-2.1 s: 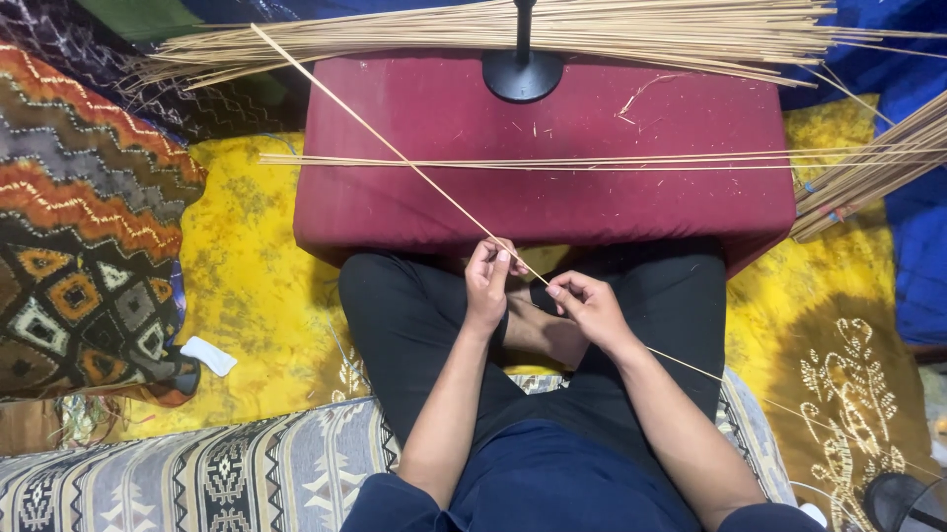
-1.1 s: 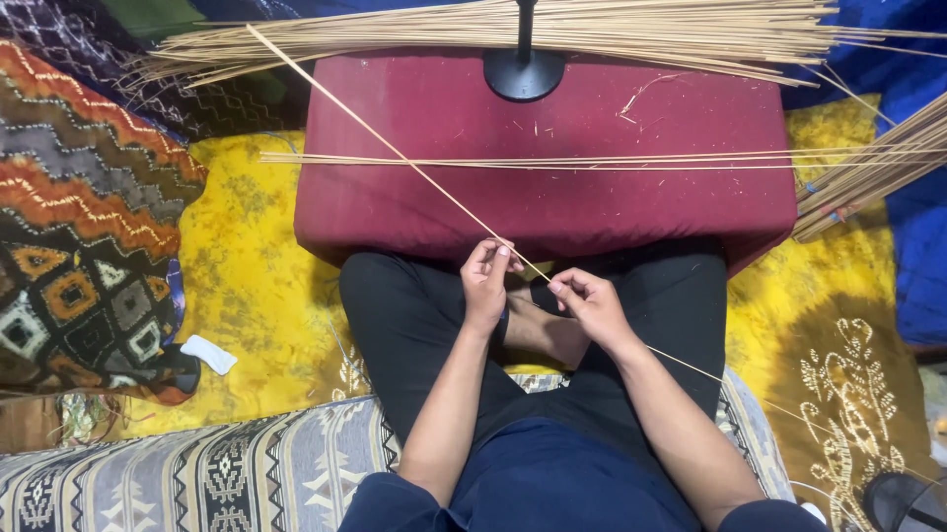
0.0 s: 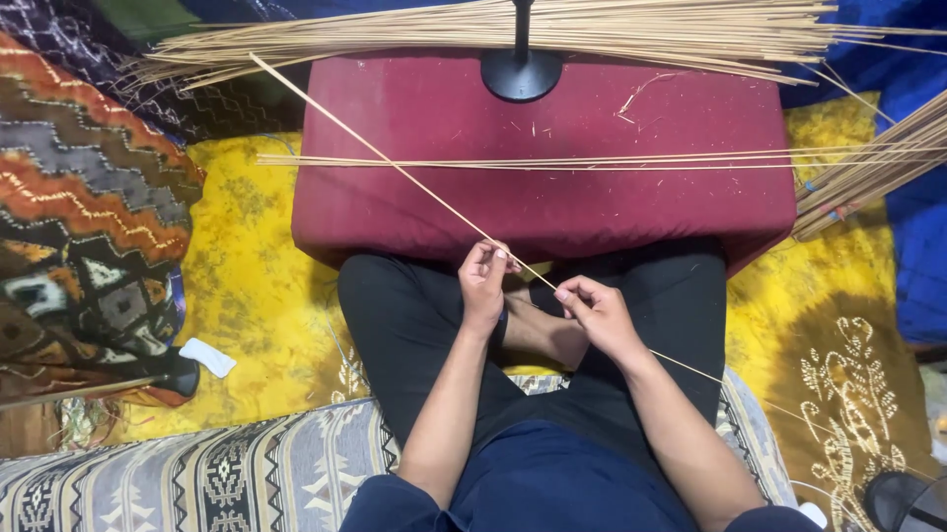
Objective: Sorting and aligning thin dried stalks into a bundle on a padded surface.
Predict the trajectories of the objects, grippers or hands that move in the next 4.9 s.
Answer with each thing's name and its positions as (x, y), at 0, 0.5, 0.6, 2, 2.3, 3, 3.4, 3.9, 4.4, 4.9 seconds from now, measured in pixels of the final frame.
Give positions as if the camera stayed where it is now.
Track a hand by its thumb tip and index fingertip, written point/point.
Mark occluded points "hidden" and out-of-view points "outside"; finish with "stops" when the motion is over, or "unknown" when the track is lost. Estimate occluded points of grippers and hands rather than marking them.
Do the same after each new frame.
left hand: (504, 249)/(505, 251) (515, 250)/(513, 248) (520, 252)/(518, 251) (537, 261)/(534, 258) stops

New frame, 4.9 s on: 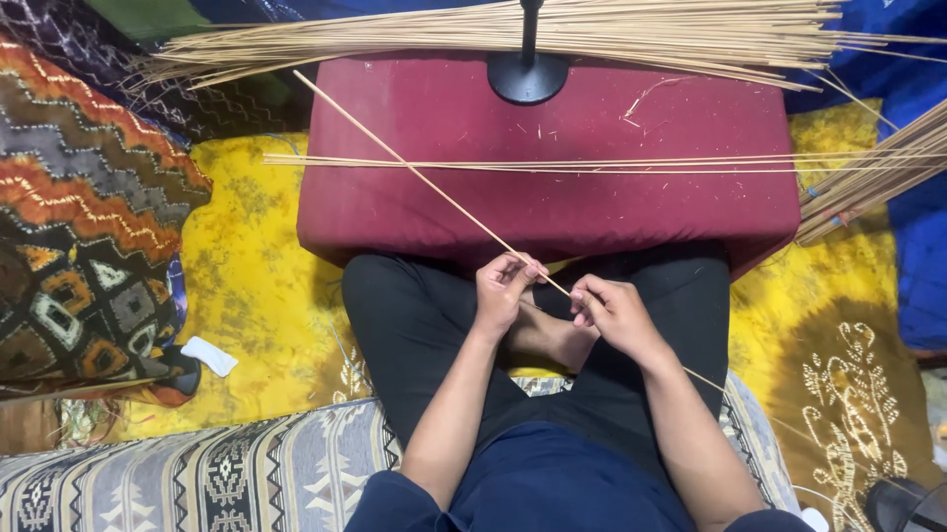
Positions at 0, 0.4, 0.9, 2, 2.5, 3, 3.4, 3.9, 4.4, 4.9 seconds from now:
right hand: (574, 291)/(571, 305) (570, 294)/(575, 308) (571, 292)/(569, 304) (573, 293)/(570, 304) (572, 297)/(564, 294) (577, 298)/(573, 284) stops

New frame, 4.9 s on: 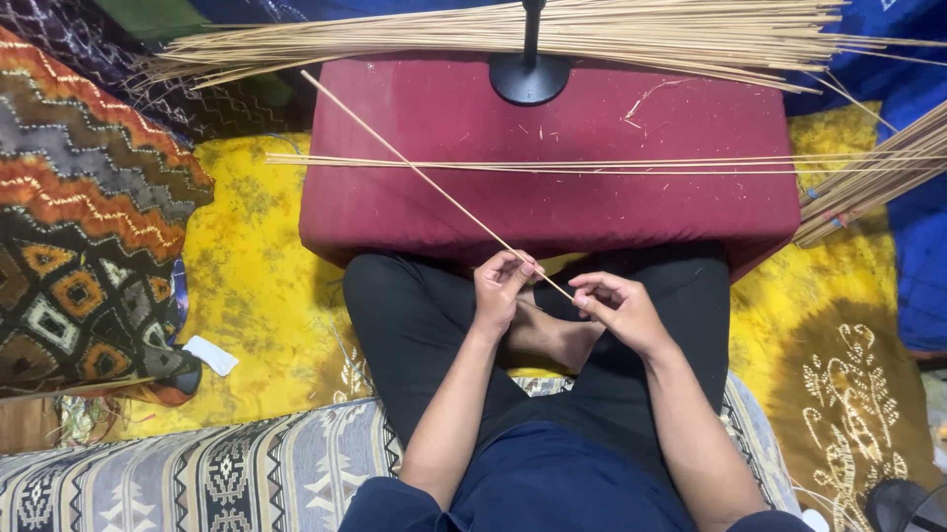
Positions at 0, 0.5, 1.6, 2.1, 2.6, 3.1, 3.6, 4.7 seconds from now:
left hand: (535, 262)/(533, 259) (534, 261)/(533, 258) (533, 260)/(531, 257) (564, 281)/(557, 281) stops
right hand: (575, 300)/(570, 283) (574, 298)/(569, 305) (571, 304)/(571, 297) (564, 297)/(561, 294) (568, 298)/(567, 295) (570, 301)/(574, 300) stops

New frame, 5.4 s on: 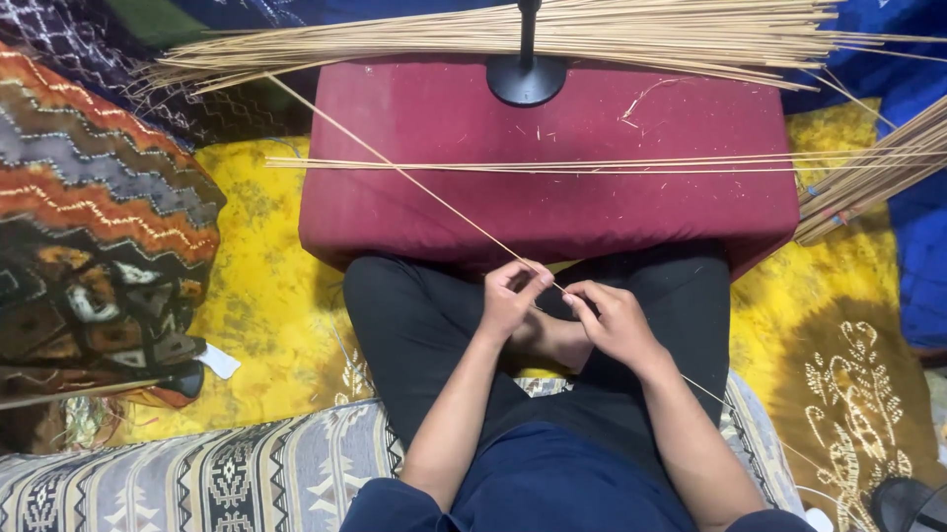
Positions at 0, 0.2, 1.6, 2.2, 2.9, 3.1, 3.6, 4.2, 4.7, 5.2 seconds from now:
left hand: (554, 275)/(550, 274) (571, 289)/(567, 286) (556, 279)/(557, 287) (562, 285)/(560, 287) (562, 283)/(563, 286) (562, 284)/(563, 287) (562, 288)/(564, 289) (563, 292)/(563, 292) (561, 292)/(561, 292) (550, 276)/(553, 278)

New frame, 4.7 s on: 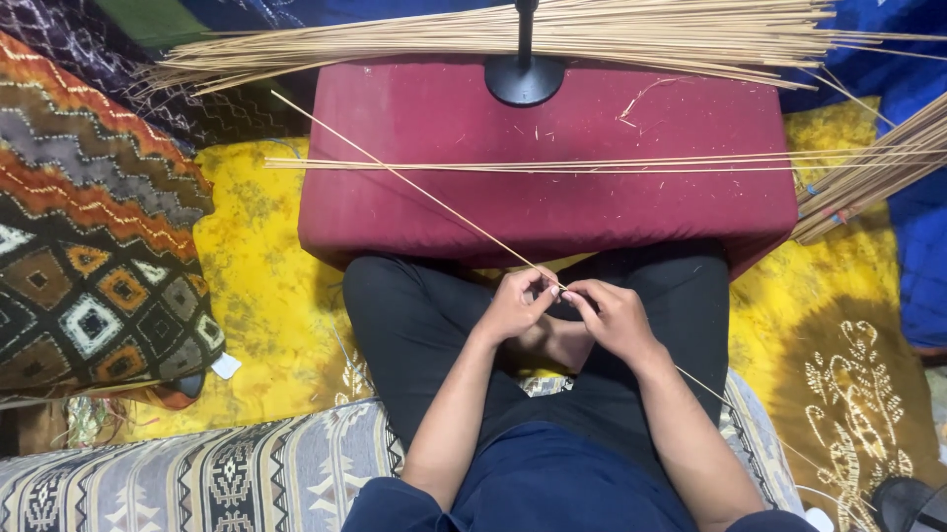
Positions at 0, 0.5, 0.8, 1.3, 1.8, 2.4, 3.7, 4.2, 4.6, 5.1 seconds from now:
thin dried stalk: (564, 288) (564, 283) (563, 284) (555, 284) (549, 280) (556, 279) (573, 319) (581, 323) (582, 310) (544, 241)
left hand: (559, 291)/(559, 291) (548, 275)/(551, 277) (538, 267)/(539, 266) (551, 277)/(549, 289) (546, 273)/(544, 289) (545, 267)/(545, 283) (466, 166)/(479, 169) (474, 165)/(481, 173) (507, 179)/(505, 183) (509, 180)/(507, 175)
right hand: (568, 294)/(566, 290) (573, 293)/(570, 288) (571, 293)/(568, 289) (559, 289)/(555, 287) (552, 285)/(549, 283) (556, 283)/(555, 282) (593, 338)/(589, 342) (588, 337)/(584, 339) (585, 317)/(582, 320) (517, 205)/(511, 209)

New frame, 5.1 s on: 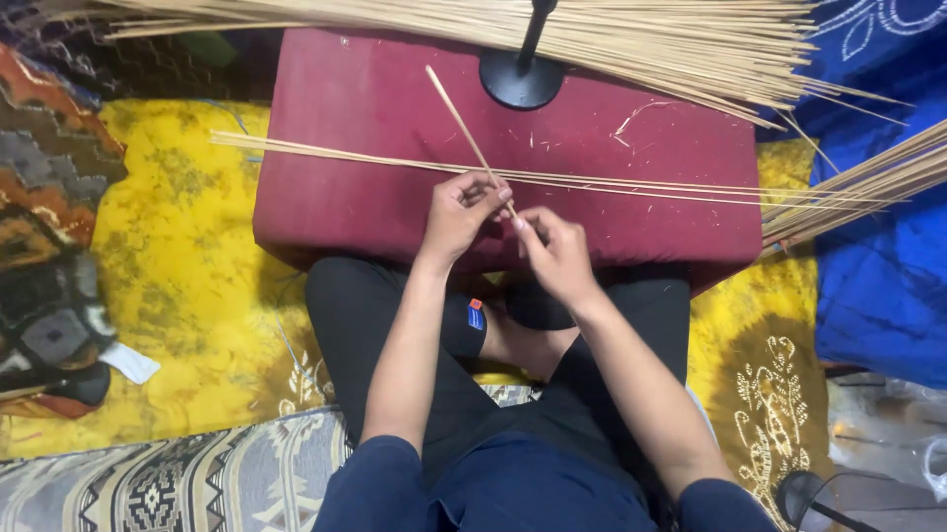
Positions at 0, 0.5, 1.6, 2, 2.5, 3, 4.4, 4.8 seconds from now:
thin dried stalk: (542, 259) (557, 249) (552, 262) (556, 262) (559, 259) (558, 256) (544, 231) (526, 220)
left hand: (509, 190)/(506, 184) (492, 170)/(499, 163) (448, 154)/(404, 123) (433, 153)/(401, 126) (405, 160)/(391, 145) (402, 160)/(400, 148) (500, 184)/(498, 181) (447, 165)/(451, 169)
right hand: (518, 219)/(511, 222) (518, 201)/(516, 211) (513, 227)/(525, 238) (516, 228)/(528, 239) (517, 234)/(526, 241) (513, 232)/(523, 240) (516, 214)/(510, 214) (534, 227)/(531, 228)

